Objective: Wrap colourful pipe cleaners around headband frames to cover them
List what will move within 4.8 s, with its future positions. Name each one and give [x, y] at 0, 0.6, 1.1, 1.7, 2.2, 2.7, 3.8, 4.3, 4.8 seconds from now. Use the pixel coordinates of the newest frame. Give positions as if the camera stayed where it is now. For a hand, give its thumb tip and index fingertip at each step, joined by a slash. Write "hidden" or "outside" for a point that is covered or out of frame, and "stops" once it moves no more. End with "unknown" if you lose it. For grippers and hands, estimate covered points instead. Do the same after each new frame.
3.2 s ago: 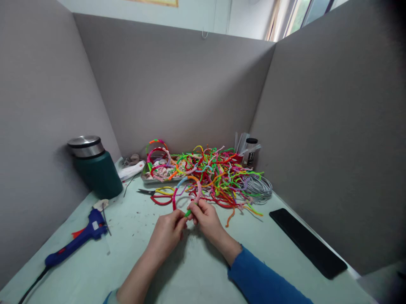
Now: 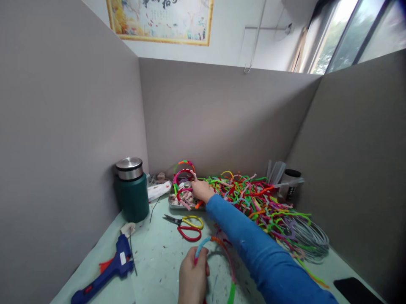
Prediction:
red, blue, orange, pink and green headband: [214, 239] [214, 239] [215, 238] [220, 239] [214, 234] [215, 238] [218, 238] [213, 229] [210, 249]
left hand: [206, 246]/[207, 258] [207, 246]/[207, 258] [207, 246]/[208, 258] [205, 240]/[209, 251] [199, 239]/[200, 249] [210, 244]/[209, 246] [207, 245]/[211, 249] [205, 240]/[203, 250] [201, 249]/[198, 248]
right hand: [194, 189]/[194, 186] [192, 186]/[191, 185] [192, 172]/[192, 171] [204, 186]/[203, 188] [233, 246]/[225, 247] [230, 247]/[224, 252] [238, 250]/[230, 239] [232, 251]/[225, 247] [238, 243]/[233, 239]

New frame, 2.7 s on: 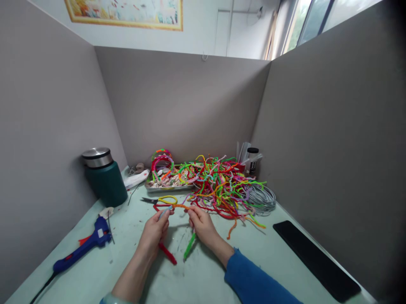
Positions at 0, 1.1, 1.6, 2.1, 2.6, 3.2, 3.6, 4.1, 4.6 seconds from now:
red, blue, orange, pink and green headband: [178, 205] [177, 204] [176, 199] [177, 216] [177, 221] [179, 223] stops
long crinkled red pipe cleaner: hidden hidden hidden hidden hidden [196, 208] [191, 211] [197, 219] [197, 219]
left hand: [171, 209]/[174, 213] [165, 208]/[171, 212] [165, 206]/[167, 214] [168, 216]/[167, 217] [166, 222]/[167, 223] [167, 223]/[170, 220] [168, 223]/[171, 222] stops
right hand: [190, 210]/[186, 215] [194, 210]/[190, 204] [192, 213]/[188, 212] [199, 208]/[196, 206] [188, 217]/[186, 215] [206, 210]/[204, 210] [188, 218]/[193, 211] [209, 199]/[205, 201] [210, 206]/[210, 209]

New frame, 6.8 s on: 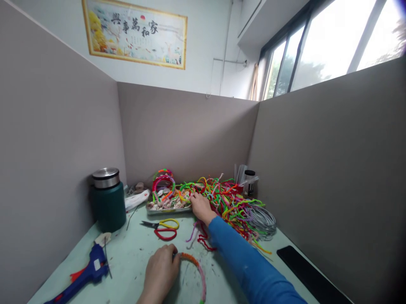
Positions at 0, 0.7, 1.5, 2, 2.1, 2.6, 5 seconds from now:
yellow, orange and green headband: hidden [194, 158] [165, 172] [165, 172] [165, 172] [165, 172] [63, 268]
right hand: [193, 202]/[190, 201] [202, 175]/[200, 176] [182, 197]/[183, 199] [192, 195]/[187, 194] [193, 191]/[187, 190] [175, 185]/[177, 179] unknown

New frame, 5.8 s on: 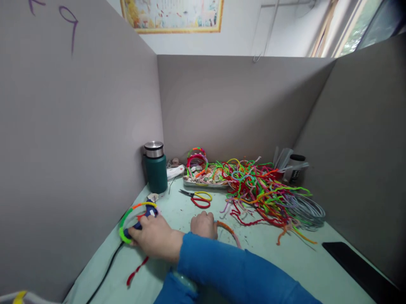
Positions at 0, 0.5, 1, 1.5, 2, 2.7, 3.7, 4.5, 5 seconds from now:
red, blue, orange, pink and green headband: [221, 224] [222, 220] [215, 208] [215, 212] [215, 213] [209, 226] [213, 216] stops
black glue gun power cord: [105, 273] [105, 273] [105, 273] [105, 273] [105, 273] [105, 273] hidden outside outside
left hand: [215, 222]/[212, 221] [214, 219]/[214, 221] [208, 210]/[211, 209] [208, 213]/[210, 210] [214, 220]/[212, 215] [204, 242]/[206, 235] unknown
right hand: [130, 244]/[134, 233] [180, 219]/[176, 211] [223, 211]/[218, 212] [221, 215]/[216, 215] [220, 216]/[217, 213] [215, 227]/[213, 224] [220, 218]/[218, 215] outside outside

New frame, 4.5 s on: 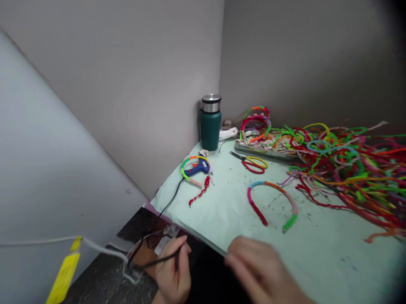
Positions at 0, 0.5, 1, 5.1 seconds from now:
left hand: [184, 248]/[187, 236] [179, 292]/[183, 299] [190, 288]/[193, 295] unknown
right hand: [234, 253]/[229, 260] [205, 293]/[196, 281] [201, 303]/[188, 280] [260, 240]/[255, 243]

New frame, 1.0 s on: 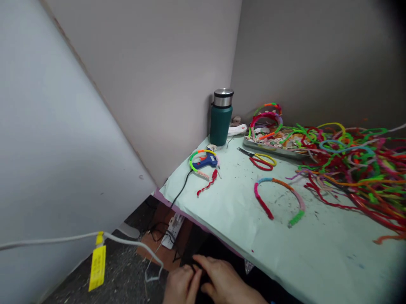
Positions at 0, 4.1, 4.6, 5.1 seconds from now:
black glue gun power cord: [172, 207] hidden hidden [189, 196]
right hand: [206, 285]/[194, 264] [267, 230]/[261, 233] [287, 208]/[282, 213] [285, 197]/[277, 199]

